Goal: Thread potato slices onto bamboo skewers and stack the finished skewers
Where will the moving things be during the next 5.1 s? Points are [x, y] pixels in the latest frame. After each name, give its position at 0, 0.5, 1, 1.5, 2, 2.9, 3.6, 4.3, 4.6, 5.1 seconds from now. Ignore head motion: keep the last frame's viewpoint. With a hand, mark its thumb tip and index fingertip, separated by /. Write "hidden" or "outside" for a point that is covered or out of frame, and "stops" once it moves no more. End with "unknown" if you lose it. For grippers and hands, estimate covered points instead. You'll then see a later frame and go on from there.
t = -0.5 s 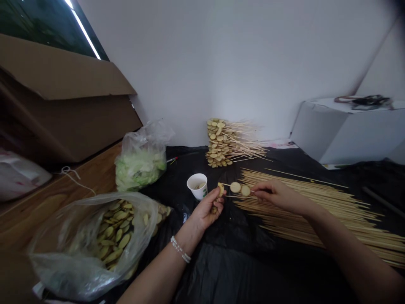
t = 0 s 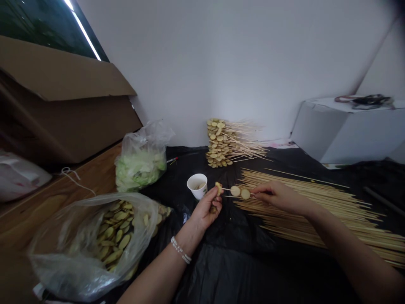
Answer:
bamboo skewer with potato slices: [245, 193] [244, 195] [240, 195] [238, 196] [236, 195] [233, 196] [232, 194] [237, 185] stops
half-round potato slice: [219, 187] [220, 188] [218, 188] [218, 189] [224, 189] [220, 190] [218, 189] [224, 179] stops
handful of small potato slices: [213, 209] hidden hidden hidden hidden hidden hidden [219, 202] [220, 202] [217, 205]
left hand: [217, 188]/[217, 187] [219, 190]/[219, 189] [220, 191]/[220, 191] [222, 191]/[221, 192] [228, 192]/[228, 195] [229, 196]/[227, 196] [229, 195]/[224, 194] [217, 191]/[227, 186] [221, 204]/[229, 186] [221, 193]/[222, 188]
right hand: [254, 196]/[250, 201] [256, 197]/[252, 205] [249, 198]/[248, 207] [248, 199]/[246, 207] [244, 200]/[240, 206] [240, 199]/[236, 205] [240, 199]/[236, 203] [245, 191]/[238, 191] stops

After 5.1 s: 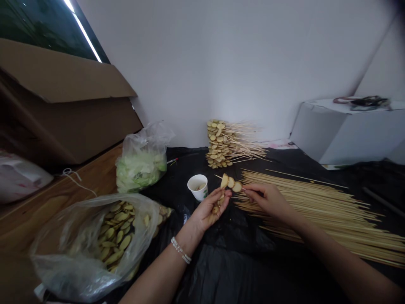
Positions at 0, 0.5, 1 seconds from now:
left hand: [221, 193]/[222, 188] [220, 199]/[224, 186] [224, 202]/[229, 186]

